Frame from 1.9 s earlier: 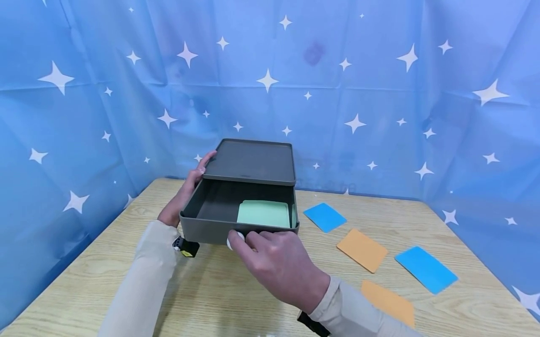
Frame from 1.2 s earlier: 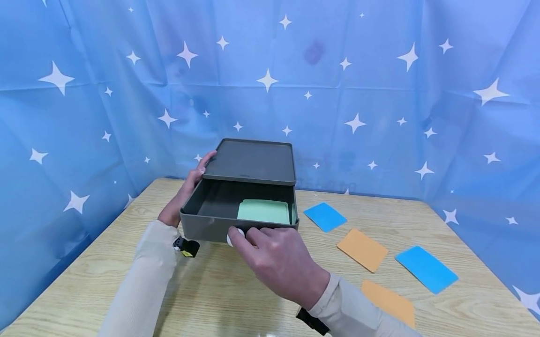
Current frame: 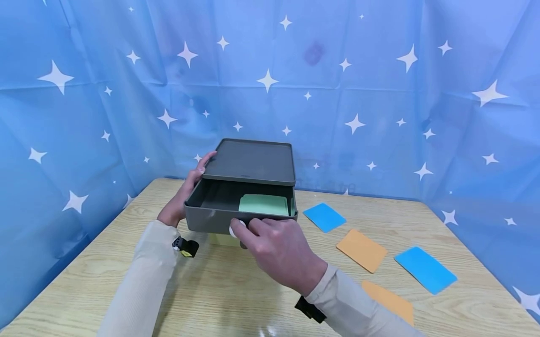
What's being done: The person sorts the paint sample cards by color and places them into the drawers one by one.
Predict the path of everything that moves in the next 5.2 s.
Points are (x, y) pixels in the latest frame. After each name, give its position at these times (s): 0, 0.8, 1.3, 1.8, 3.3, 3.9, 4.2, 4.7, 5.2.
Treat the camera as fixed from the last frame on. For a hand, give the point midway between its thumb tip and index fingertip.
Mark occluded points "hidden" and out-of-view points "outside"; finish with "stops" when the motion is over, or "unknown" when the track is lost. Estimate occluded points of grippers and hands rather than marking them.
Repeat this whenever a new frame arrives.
dark gray drawer with white knob: (241, 214) (241, 210) (242, 208) (244, 204) (246, 195) stops
right hand: (245, 230) (244, 226) (245, 222) (246, 216) (251, 201) stops

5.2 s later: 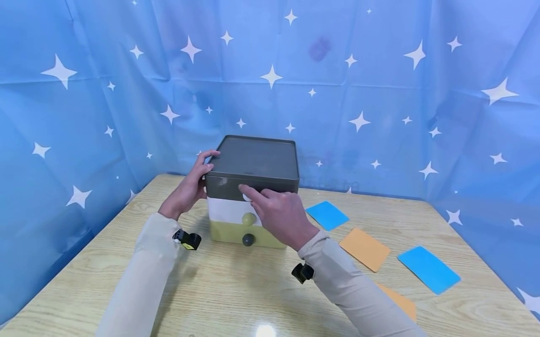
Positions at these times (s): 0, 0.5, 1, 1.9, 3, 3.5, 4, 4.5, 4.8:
white drawer with green knob: (249, 213) (249, 213) (249, 213) (250, 216) (248, 223) (247, 230) (246, 234) (245, 239) (244, 240)
right hand: (253, 198) (253, 220) (254, 220) (256, 221) (255, 234) (254, 246) (254, 253) (251, 260) (251, 262)

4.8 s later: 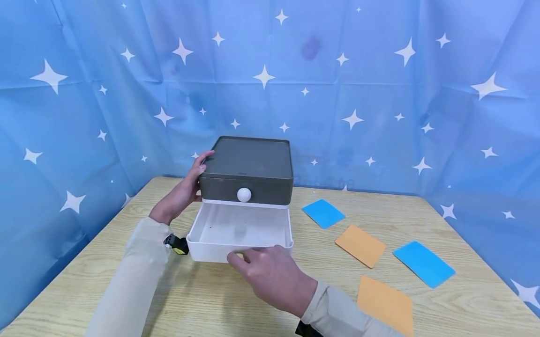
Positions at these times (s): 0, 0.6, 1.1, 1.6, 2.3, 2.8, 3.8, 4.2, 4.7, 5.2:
orange paint sample card: (360, 246) (360, 246) (360, 246) (360, 246) (359, 245) (358, 246) (355, 241) (354, 241) (349, 239) (337, 233)
right hand: (246, 262) (250, 281) (311, 246) (343, 217) (358, 239) (358, 243) (360, 241) (358, 249) (355, 246) (343, 243)

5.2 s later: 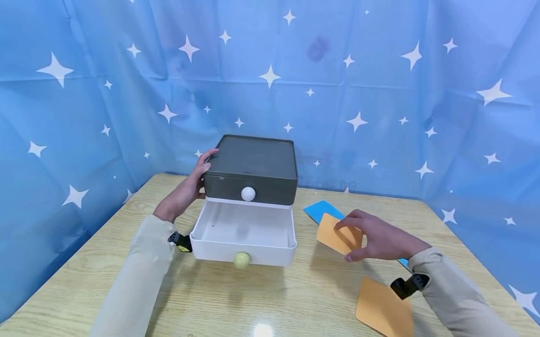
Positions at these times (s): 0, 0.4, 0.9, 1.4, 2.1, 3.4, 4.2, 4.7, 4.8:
orange paint sample card: (340, 235) (325, 231) (304, 232) (275, 231) (264, 229) (260, 229) stops
right hand: (346, 245) (334, 243) (314, 244) (287, 243) (273, 238) (275, 232) (311, 228) (340, 244) (347, 252)

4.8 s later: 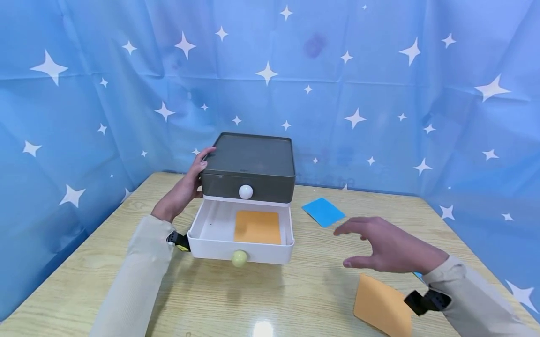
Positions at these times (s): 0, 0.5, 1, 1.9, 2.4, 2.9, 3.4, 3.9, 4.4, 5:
orange paint sample card: (382, 306) (382, 306) (382, 306) (383, 306) (368, 291) (354, 266) (338, 248) (301, 234) (282, 229) (263, 228)
right hand: (344, 250) (360, 294) (366, 305) (365, 304) (353, 284) (340, 261) (329, 250) (294, 239) (272, 231) (254, 232)

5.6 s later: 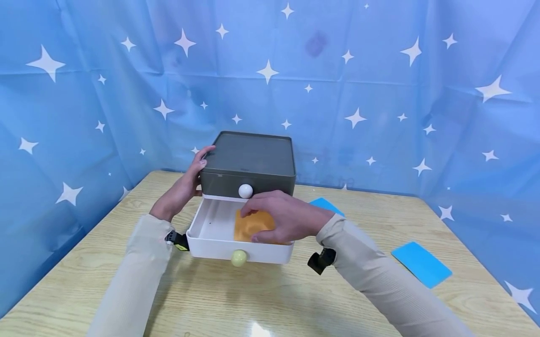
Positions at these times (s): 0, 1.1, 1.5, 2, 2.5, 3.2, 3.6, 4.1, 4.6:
white drawer with green knob: (240, 236) (240, 236) (241, 236) (241, 235) (243, 230) (245, 220) (246, 215) (246, 211) (247, 210)
right hand: (253, 229) (254, 254) (251, 265) (248, 256) (248, 246) (250, 231) (251, 223) (253, 216) (253, 216)

